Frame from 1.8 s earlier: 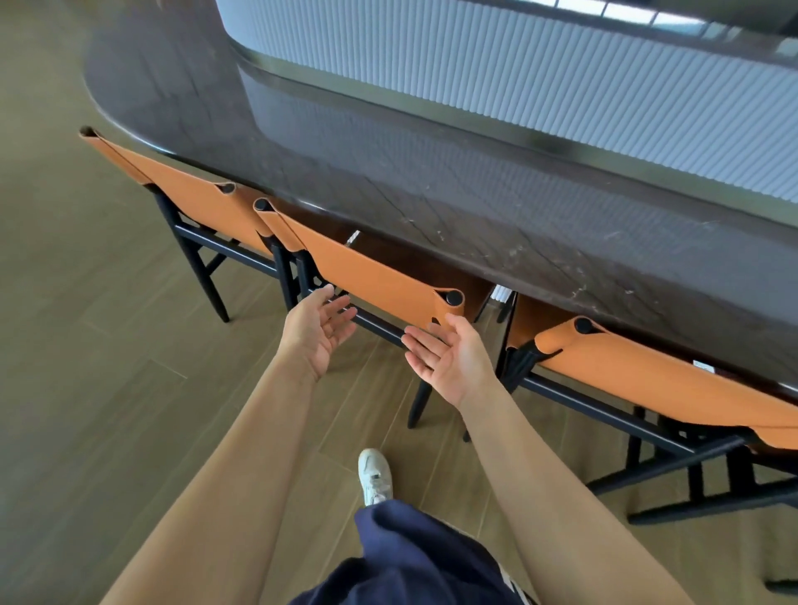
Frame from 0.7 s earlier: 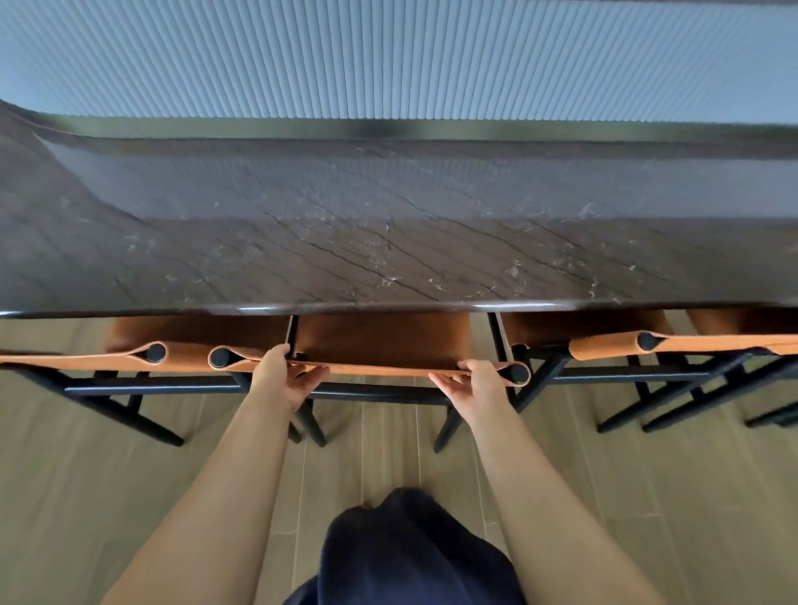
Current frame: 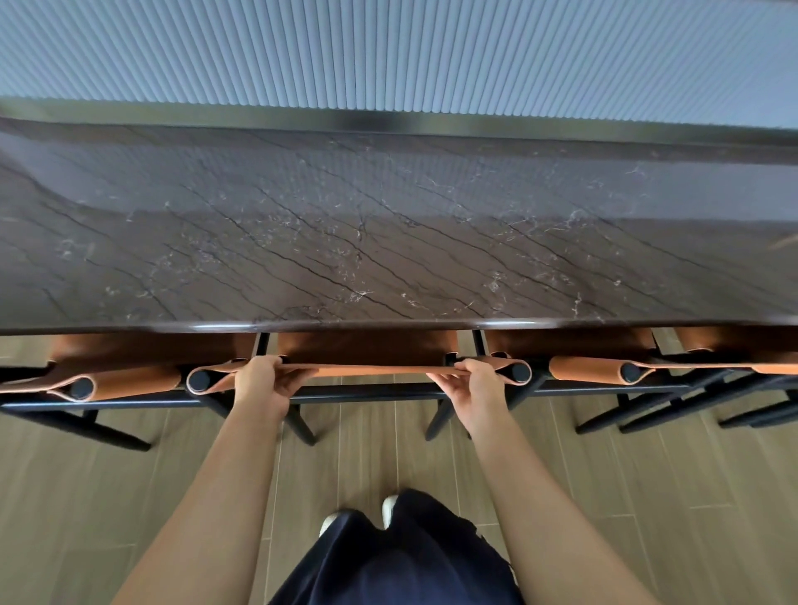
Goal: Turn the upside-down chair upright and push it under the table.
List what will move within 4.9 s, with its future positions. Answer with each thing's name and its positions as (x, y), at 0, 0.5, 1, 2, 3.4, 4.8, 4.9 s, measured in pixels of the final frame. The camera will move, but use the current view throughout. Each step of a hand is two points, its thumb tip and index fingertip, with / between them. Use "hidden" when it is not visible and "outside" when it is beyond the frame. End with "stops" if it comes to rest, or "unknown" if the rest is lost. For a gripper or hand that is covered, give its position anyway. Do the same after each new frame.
orange leather chair with black legs: (69, 380) (69, 380) (69, 380) (69, 380) (26, 382) (7, 379) (6, 380)
left hand: (284, 362)/(283, 357) (284, 348)/(287, 356) (228, 407)/(237, 396) outside outside outside outside
right hand: (452, 368)/(455, 359) (456, 355)/(456, 369) (403, 393)/(387, 404) (16, 518)/(25, 520) (28, 377)/(43, 378) (16, 381)/(39, 368) (15, 380)/(36, 370)

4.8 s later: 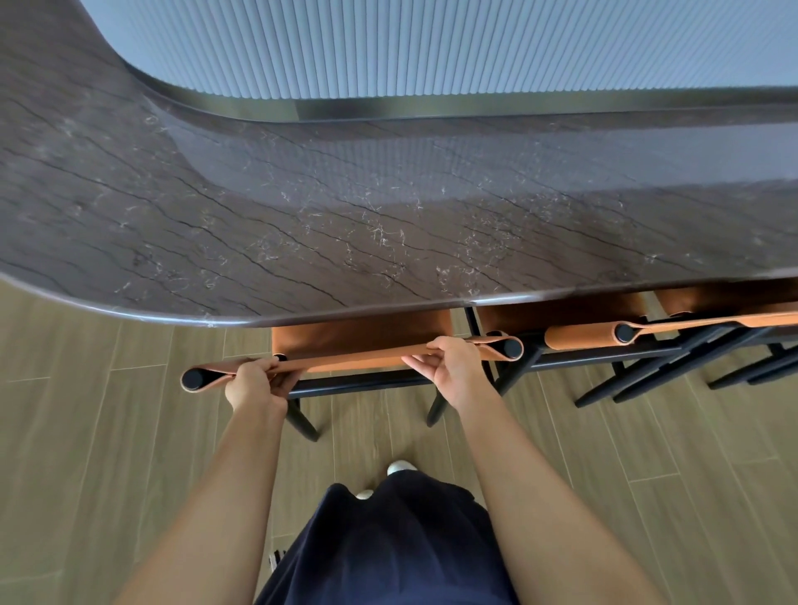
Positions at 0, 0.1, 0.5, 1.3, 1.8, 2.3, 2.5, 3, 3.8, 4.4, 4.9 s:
left hand: (278, 364)/(271, 359) (278, 360)/(274, 357) (267, 350)/(280, 360) (246, 464)/(271, 444) outside/(23, 604) outside outside outside outside outside outside
right hand: (424, 351)/(427, 340) (425, 350)/(425, 341) (434, 334)/(438, 349) (411, 397)/(385, 404) (200, 491)/(180, 503) outside outside outside outside outside outside

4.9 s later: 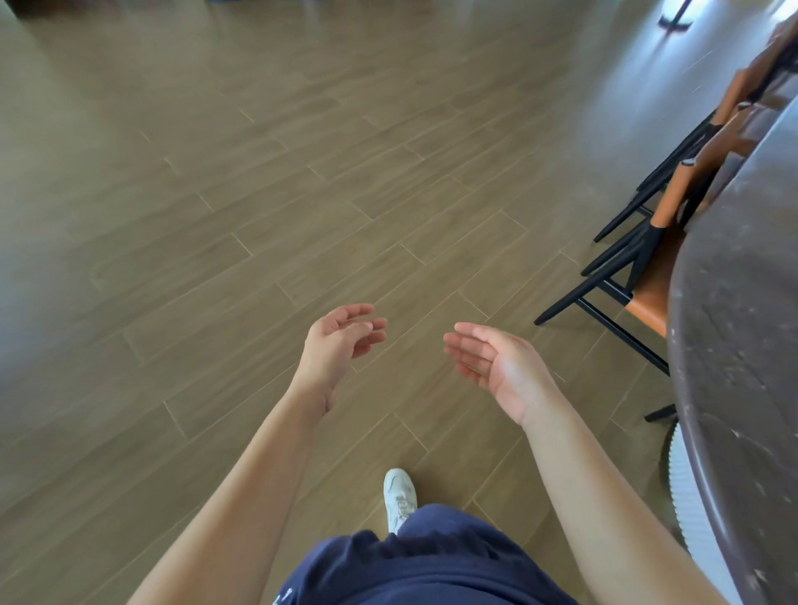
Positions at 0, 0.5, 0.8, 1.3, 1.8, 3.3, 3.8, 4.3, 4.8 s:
left hand: (364, 327)/(374, 310) (385, 217)/(394, 202) (391, 155)/(400, 144) (421, 102)/(430, 95) (493, 65)/(501, 61) (682, 51)/(693, 54) (738, 98)/(731, 113) (743, 121)/(731, 135) (730, 128)/(733, 131)
right hand: (474, 330)/(455, 326) (467, 236)/(452, 235) (457, 187)/(445, 182) (492, 147)/(482, 145) (557, 116)/(548, 115) (682, 103)/(681, 109) (717, 137)/(711, 147) (707, 153)/(705, 159) (699, 165)/(703, 173)

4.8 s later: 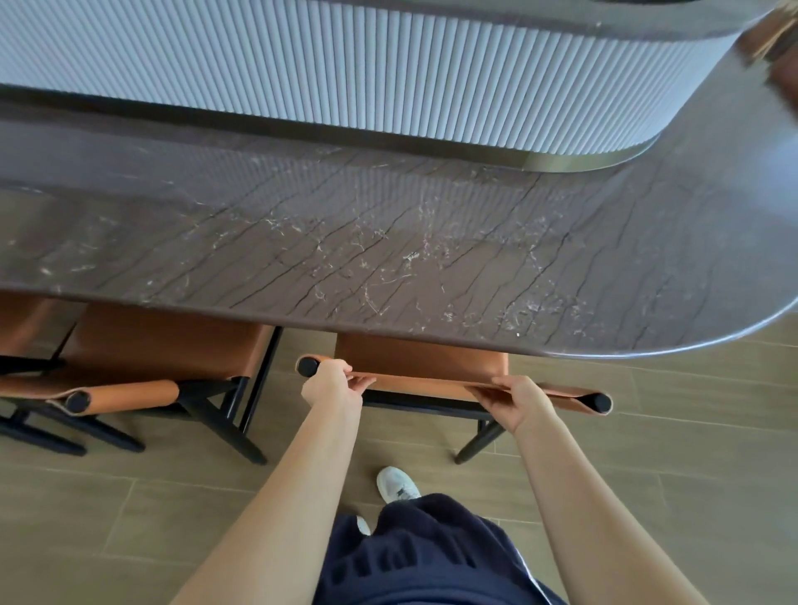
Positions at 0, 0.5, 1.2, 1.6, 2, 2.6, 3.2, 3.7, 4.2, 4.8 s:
orange leather chair with black legs: (430, 384) (408, 385) (394, 374) stops
orange leather chair with black legs: (81, 387) (81, 387) (81, 387) (81, 387) (81, 387) (81, 387) (81, 387) (81, 387) (60, 384) (64, 386)
left hand: (356, 370)/(346, 364) (319, 378)/(310, 367) (306, 353)/(301, 352) (274, 395)/(274, 389) (187, 538)/(193, 509) outside outside outside outside outside
right hand: (488, 386)/(488, 376) (458, 386)/(464, 374) (445, 371)/(462, 372) (463, 372)/(452, 388) (424, 453)/(397, 453) (137, 591)/(140, 567) outside outside/(25, 413) (31, 378)/(34, 388) (58, 400)/(78, 387)

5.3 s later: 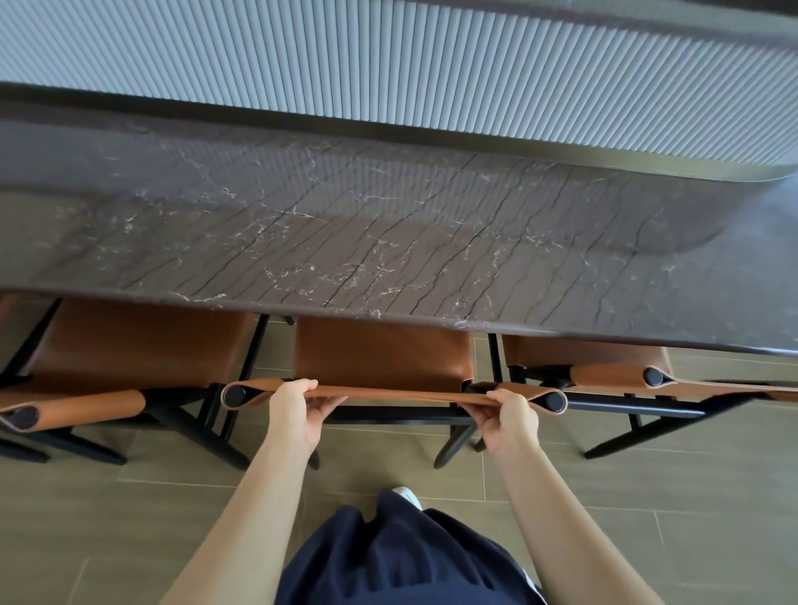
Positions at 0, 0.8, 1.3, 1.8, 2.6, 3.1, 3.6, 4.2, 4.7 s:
orange leather chair with black legs: (389, 394) (390, 368) (388, 368) (390, 364) (394, 358) stops
orange leather chair with black legs: (56, 393) (56, 393) (56, 393) (56, 393) (56, 393) (56, 393) (56, 393) (56, 393) outside
left hand: (317, 385)/(314, 375) (320, 346)/(316, 339) (321, 348)/(317, 340) (314, 339)/(318, 345) (186, 473)/(204, 454) outside outside outside outside
right hand: (481, 399)/(489, 392) (473, 366)/(481, 360) (472, 366)/(482, 361) (471, 356)/(469, 362) (361, 403)/(336, 414) (135, 513)/(123, 510) outside outside (17, 392)/(47, 386)

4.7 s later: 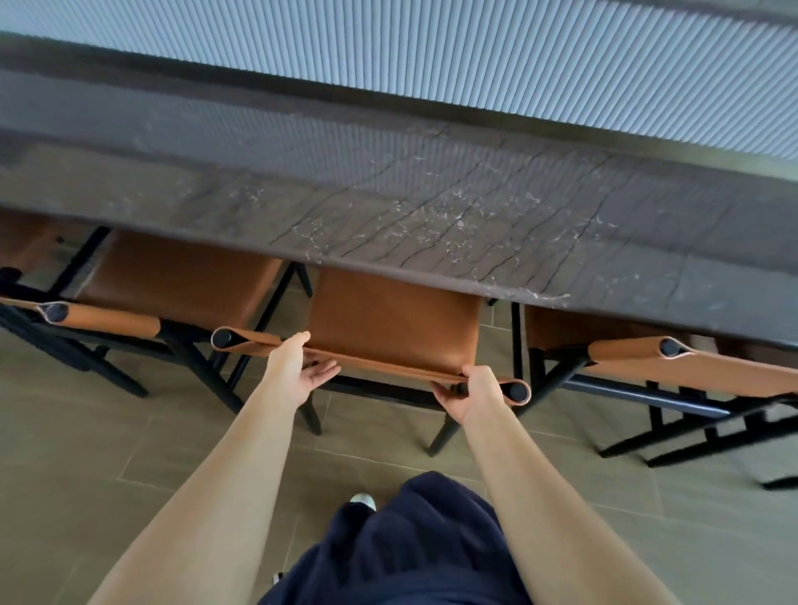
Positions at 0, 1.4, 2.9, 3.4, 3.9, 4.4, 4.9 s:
orange leather chair with black legs: (378, 364) (396, 318) (405, 311) stops
left hand: (313, 336)/(313, 341) (344, 287)/(343, 280) (328, 307)/(336, 297) (259, 402)/(262, 383) (52, 541)/(55, 513) outside outside
right hand: (455, 367)/(454, 364) (471, 318)/(476, 310) (473, 344)/(454, 338) (434, 391)/(412, 391) (290, 446)/(265, 462) (30, 468)/(9, 487) outside

